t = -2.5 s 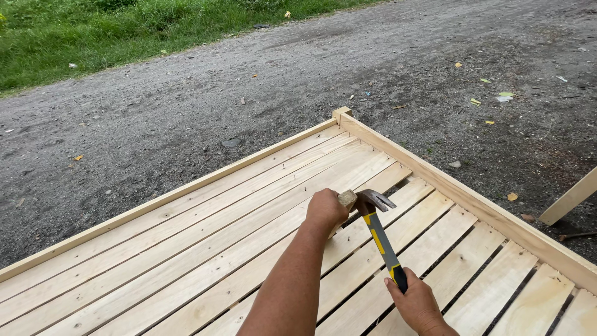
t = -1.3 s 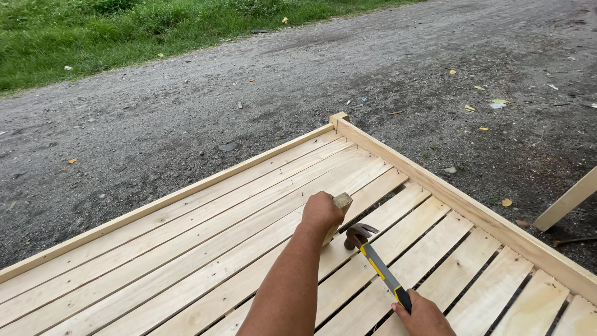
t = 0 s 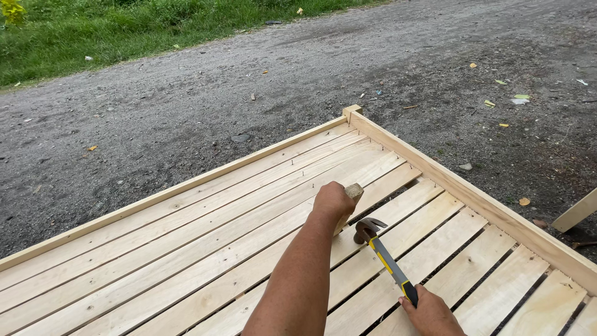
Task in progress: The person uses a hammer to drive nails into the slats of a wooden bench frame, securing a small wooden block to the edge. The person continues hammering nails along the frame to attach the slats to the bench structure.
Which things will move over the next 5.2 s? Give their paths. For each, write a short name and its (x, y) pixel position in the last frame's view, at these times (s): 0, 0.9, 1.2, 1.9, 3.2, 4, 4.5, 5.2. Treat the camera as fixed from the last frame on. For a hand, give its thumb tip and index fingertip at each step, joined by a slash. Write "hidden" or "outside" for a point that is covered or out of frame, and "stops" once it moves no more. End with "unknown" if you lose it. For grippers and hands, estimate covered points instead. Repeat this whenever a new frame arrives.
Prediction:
claw hammer with yellow and grey handle: (393, 268) (402, 269) (395, 249) (382, 266) (380, 262) stops
tapered wooden block: (348, 203) (346, 204) (338, 208) (332, 211) (321, 211) (309, 213) (326, 213) (280, 241)
left hand: (348, 208)/(344, 201) (347, 203)/(342, 198) (342, 202)/(337, 197) (338, 207)/(333, 196) (325, 209)/(314, 200) (309, 203)/(303, 197) (334, 208)/(323, 196) (254, 257)/(261, 237)
right hand: (399, 294)/(412, 303) (401, 289)/(416, 304) (391, 275)/(405, 286) (384, 287)/(398, 297) (383, 286)/(395, 293) stops

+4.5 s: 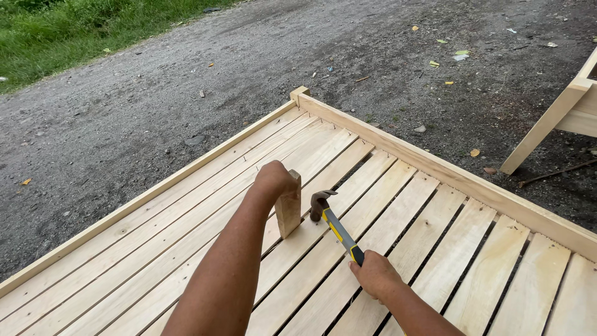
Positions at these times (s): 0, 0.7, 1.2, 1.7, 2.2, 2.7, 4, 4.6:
claw hammer with yellow and grey handle: (346, 240) (350, 239) (354, 240) (355, 240) (355, 238) (354, 239) (320, 202) (318, 203)
tapered wooden block: (289, 204) (249, 242) (268, 220) (266, 197) (262, 201) (263, 195) (273, 190) (274, 192)
left hand: (296, 198)/(283, 188) (224, 265)/(228, 242) (254, 224)/(254, 208) (256, 203)/(264, 182) (252, 203)/(250, 191) (258, 198)/(253, 183) (275, 184)/(261, 172) (274, 189)/(259, 173)
right hand: (351, 263)/(362, 272) (353, 262)/(364, 270) (356, 261)/(369, 270) (357, 261)/(370, 270) (358, 263)/(372, 271) (355, 261)/(370, 269) (322, 232)/(332, 230) (319, 235)/(331, 234)

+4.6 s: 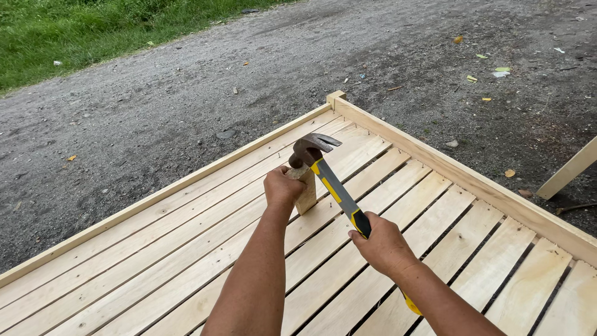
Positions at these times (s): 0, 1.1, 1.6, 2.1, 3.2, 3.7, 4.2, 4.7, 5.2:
claw hammer with yellow and grey handle: (349, 204) (364, 171) (362, 204) (369, 212) (373, 219) (370, 201) (368, 215) (365, 216) (377, 226)
left hand: (305, 187)/(291, 170) (306, 189)/(295, 177) (307, 191)/(298, 178) (307, 192)/(300, 182) stops
right hand: (348, 235)/(359, 236) (353, 204)/(366, 208) (359, 233)/(371, 236) (370, 237)/(378, 232) (375, 250)/(384, 245) (367, 229)/(379, 233) (368, 243)/(378, 243) (368, 246)/(377, 239) (374, 253)/(384, 254)

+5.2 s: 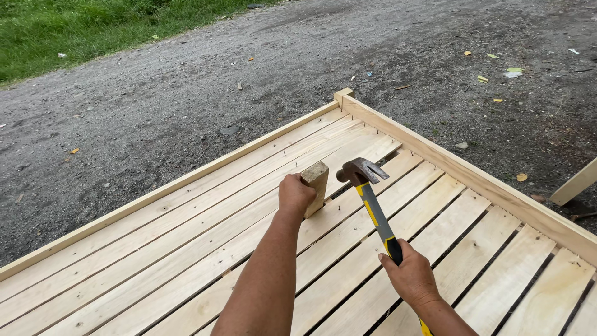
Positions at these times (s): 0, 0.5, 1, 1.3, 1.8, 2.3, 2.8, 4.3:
claw hammer with yellow and grey handle: (384, 230) (386, 246) (382, 216) (378, 232) (378, 245) (385, 229) (377, 241) (391, 251)
left hand: (309, 191)/(307, 184) (311, 194)/(311, 185) (312, 193)/(310, 183) (314, 191)/(312, 180) (313, 192)/(312, 182) (312, 191)/(310, 183) (312, 191)/(311, 183) (327, 169)/(311, 147)
right hand: (380, 257)/(391, 258) (388, 277)/(398, 279) (380, 241)/(388, 237) (378, 256)/(389, 258) (382, 267)/(392, 264) (380, 251)/(395, 261) (379, 263)/(392, 264) (396, 278)/(408, 282)

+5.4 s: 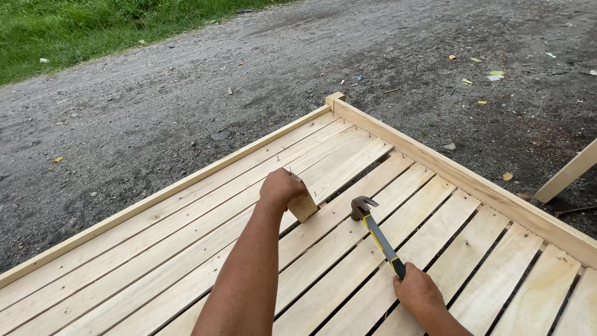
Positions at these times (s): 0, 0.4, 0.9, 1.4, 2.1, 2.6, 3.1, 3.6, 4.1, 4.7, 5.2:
claw hammer with yellow and grey handle: (388, 252) (389, 252) (389, 252) (387, 256) (390, 255) (412, 261) (540, 309) outside hidden hidden hidden
tapered wooden block: (299, 200) (297, 206) (297, 209) (320, 191) (274, 222) (366, 245) (544, 289) outside hidden hidden hidden
left hand: (303, 193)/(294, 189) (294, 207)/(292, 199) (294, 215)/(290, 203) (319, 188)/(314, 183) (258, 230)/(251, 220) (363, 198)/(359, 197) (557, 258)/(539, 249) outside unknown
right hand: (395, 278)/(405, 279) (395, 278)/(404, 281) (394, 278)/(405, 280) (392, 281)/(403, 283) (397, 283)/(408, 284) (398, 269)/(411, 284) (535, 275)/(527, 302) outside unknown

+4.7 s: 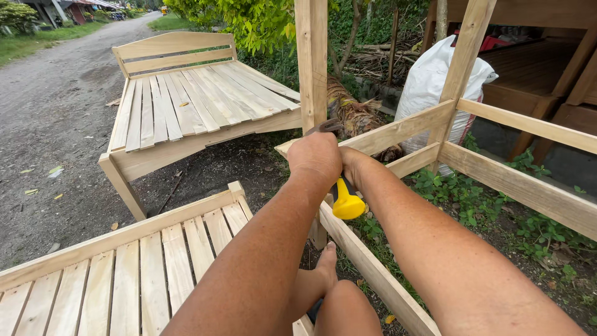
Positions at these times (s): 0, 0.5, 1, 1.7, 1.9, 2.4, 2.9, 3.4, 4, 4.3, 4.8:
claw hammer with yellow and grey handle: (340, 175) (310, 161) (292, 162) (241, 161) (225, 166) (181, 178) (151, 197) (124, 196) (94, 205) (45, 228) outside
tapered wooden block: (291, 149) (263, 137) (250, 140) (195, 152) (176, 164) (145, 196) (105, 223) (83, 237) (78, 242) (37, 271) outside
left hand: (328, 153)/(328, 152) (293, 146)/(291, 143) (278, 150)/(274, 145) (226, 151)/(223, 151) (208, 158)/(207, 160) (182, 176)/(176, 182) (132, 197)/(129, 204) (104, 208)/(98, 215) (76, 216)/(72, 224) (21, 246)/(13, 258) outside
right hand: (307, 148)/(305, 161) (288, 146)/(290, 157) (278, 153)/(280, 163) (230, 161)/(234, 166) (208, 168)/(216, 172) (169, 185)/(184, 187) (138, 207)/(155, 201) (118, 206)/(135, 199) (92, 213)/(103, 206) (45, 238)/(56, 228) outside

